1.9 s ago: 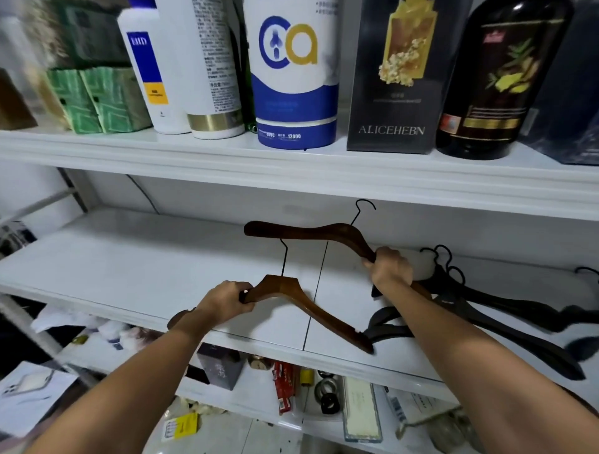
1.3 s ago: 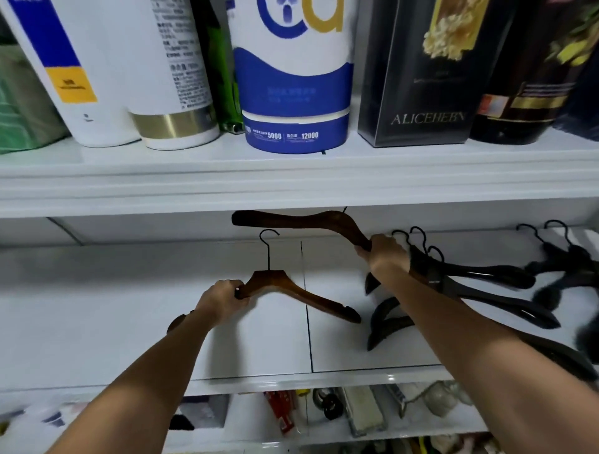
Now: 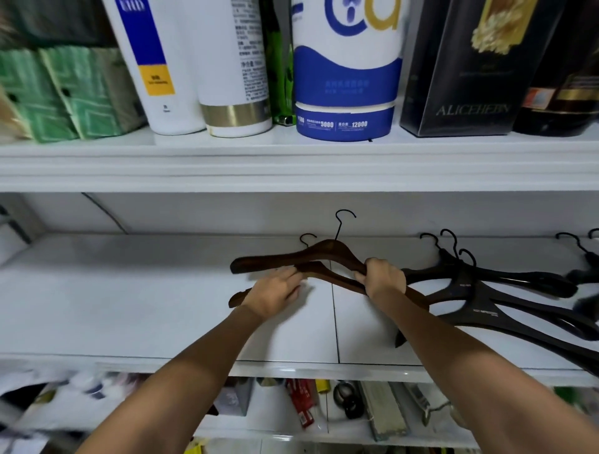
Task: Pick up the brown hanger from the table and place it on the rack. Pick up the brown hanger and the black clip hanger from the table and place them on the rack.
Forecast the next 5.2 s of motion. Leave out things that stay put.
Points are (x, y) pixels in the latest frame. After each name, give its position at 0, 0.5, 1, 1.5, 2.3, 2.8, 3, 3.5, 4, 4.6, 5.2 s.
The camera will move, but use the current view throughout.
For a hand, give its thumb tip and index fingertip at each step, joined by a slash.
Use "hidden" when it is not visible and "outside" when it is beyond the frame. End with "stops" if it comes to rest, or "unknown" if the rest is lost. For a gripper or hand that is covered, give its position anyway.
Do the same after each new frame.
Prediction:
brown wooden hanger: (313, 269) (310, 268) (304, 263) (291, 255) (297, 252) (314, 262) (314, 262) (314, 262) (314, 262) hidden hidden
brown wooden hanger: (330, 250) (306, 280) (304, 284) (294, 277) (302, 277) (322, 286) (322, 286) (322, 286) (322, 286) hidden hidden
left hand: (299, 285)/(303, 275) (281, 286)/(274, 269) (285, 290)/(279, 274) (274, 285)/(266, 269) (284, 285)/(272, 269) (309, 279)/(313, 261) (328, 267)/(338, 250) (420, 266)/(438, 248) outside unknown
right hand: (355, 270)/(369, 272) (332, 295)/(344, 291) (329, 299)/(344, 300) (317, 291)/(330, 285) (329, 291)/(347, 273) (347, 271)/(359, 255) (369, 262)/(370, 248) (468, 277)/(462, 252) outside unknown

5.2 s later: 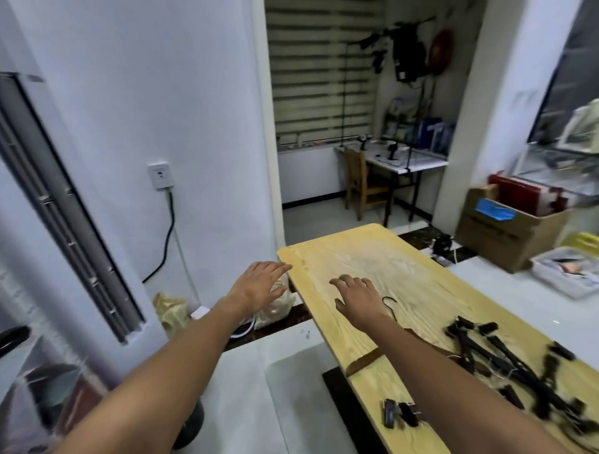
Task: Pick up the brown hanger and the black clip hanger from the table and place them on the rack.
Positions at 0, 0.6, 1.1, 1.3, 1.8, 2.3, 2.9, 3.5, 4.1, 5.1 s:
brown wooden hanger: (404, 335) (404, 335) (404, 335) (404, 335) (404, 335) (401, 339) (372, 315) (383, 305) (393, 312) (385, 278)
black clip hanger: (465, 348) (465, 348) (465, 348) (465, 348) (465, 348) (465, 348) (465, 348) (465, 348) (469, 361) (489, 328)
left hand: (287, 282)/(291, 261) (342, 275)/(350, 260) (376, 288)/(381, 273) (382, 307)/(384, 293) (395, 337)/(390, 322) (380, 354)/(379, 341) (360, 320)/(349, 313) (365, 305)/(355, 301) (376, 309)/(367, 306) (366, 279)/(357, 277)
right hand: (336, 296)/(331, 279) (393, 306)/(398, 289) (422, 314)/(425, 298) (429, 317)/(432, 302) (429, 323)/(431, 309) (428, 344)/(428, 330) (440, 333)/(441, 321) (480, 369)/(462, 336) (476, 359)/(453, 332) (500, 314)/(493, 314)

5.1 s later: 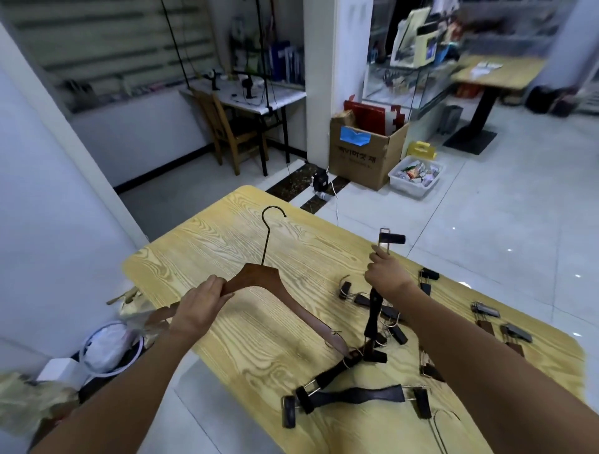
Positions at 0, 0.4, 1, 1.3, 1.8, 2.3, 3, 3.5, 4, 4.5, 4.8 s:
brown wooden hanger: (259, 275) (238, 273) (38, 301) outside outside hidden hidden hidden hidden hidden hidden
black clip hanger: (376, 298) (327, 320) (94, 324) outside outside hidden hidden hidden hidden hidden hidden
left hand: (233, 293)/(221, 291) (204, 294)/(194, 292) outside outside unknown
right hand: (382, 275)/(376, 275) (351, 290)/(358, 274) (207, 266)/(218, 260) (73, 267)/(95, 261) outside unknown

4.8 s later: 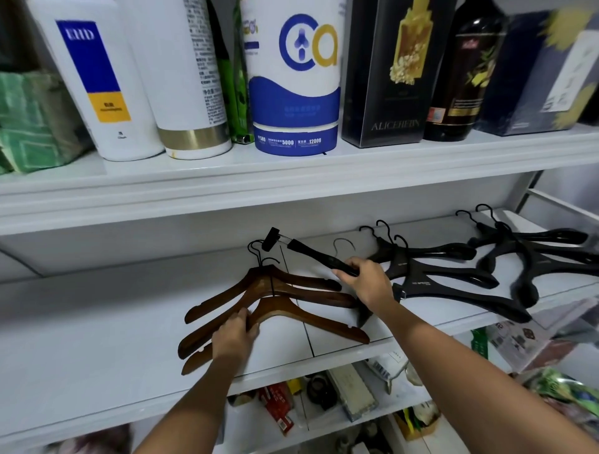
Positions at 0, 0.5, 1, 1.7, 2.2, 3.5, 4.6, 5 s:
black clip hanger: (334, 263) (325, 268) (308, 270) (174, 308) (106, 367) (111, 313) (102, 317) (102, 317)
left hand: (259, 318)/(251, 313) (250, 318)/(243, 313) (245, 326)/(245, 307) (38, 398)/(47, 355) outside (15, 331)/(32, 303) (120, 344)/(144, 293) (293, 353)/(315, 298)
right hand: (333, 269)/(342, 270) (325, 274)/(333, 272) (307, 275)/(317, 270) (179, 313)/(199, 303) (111, 370)/(133, 359) (129, 308)/(133, 298) (190, 336)/(197, 288) (381, 365)/(388, 308)

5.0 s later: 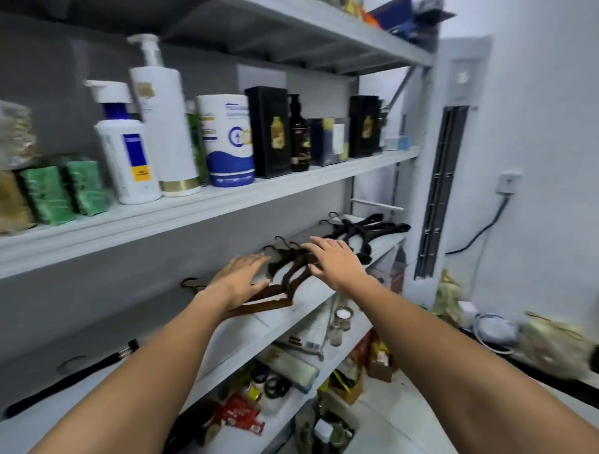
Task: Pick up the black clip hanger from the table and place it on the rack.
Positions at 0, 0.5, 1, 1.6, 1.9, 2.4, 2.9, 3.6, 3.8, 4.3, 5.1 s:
left hand: (270, 277)/(270, 252) (412, 250)/(411, 229) (568, 270)/(574, 249) outside outside outside outside outside outside outside outside
right hand: (310, 264)/(303, 242) (458, 250)/(456, 230) outside outside outside outside outside outside outside outside outside

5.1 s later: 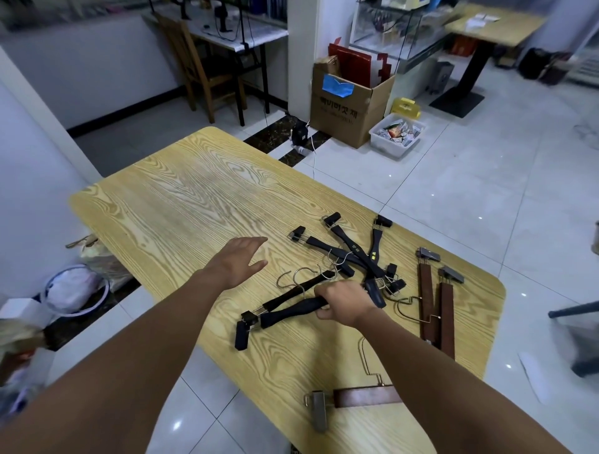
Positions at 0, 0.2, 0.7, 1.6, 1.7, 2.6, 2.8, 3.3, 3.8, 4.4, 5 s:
black clip hanger: (306, 306) (303, 300) (300, 305) (295, 296) (293, 296) (283, 296) (282, 292) (284, 298) (282, 315) (228, 293) (23, 246)
black clip hanger: (299, 290) (299, 290) (299, 290) (287, 276) (285, 274) (274, 273) (276, 266) (264, 239) (249, 228) (131, 228) outside
left hand: (266, 260)/(265, 235) (260, 262)/(258, 238) (275, 292)/(270, 272) (274, 284)/(275, 280) (272, 283)/(272, 279) (257, 281)/(261, 276) (258, 275)/(262, 268) (255, 260)/(253, 256) (225, 252)/(229, 241) (121, 233)/(93, 236) outside
right hand: (318, 307)/(323, 300) (314, 302)/(320, 295) (311, 307)/(315, 298) (304, 298)/(311, 293) (302, 298)/(310, 291) (290, 298)/(300, 291) (290, 294)/(300, 287) (292, 298)/(303, 291) (290, 313)/(300, 304) (231, 297)/(260, 275) (35, 257)/(87, 221)

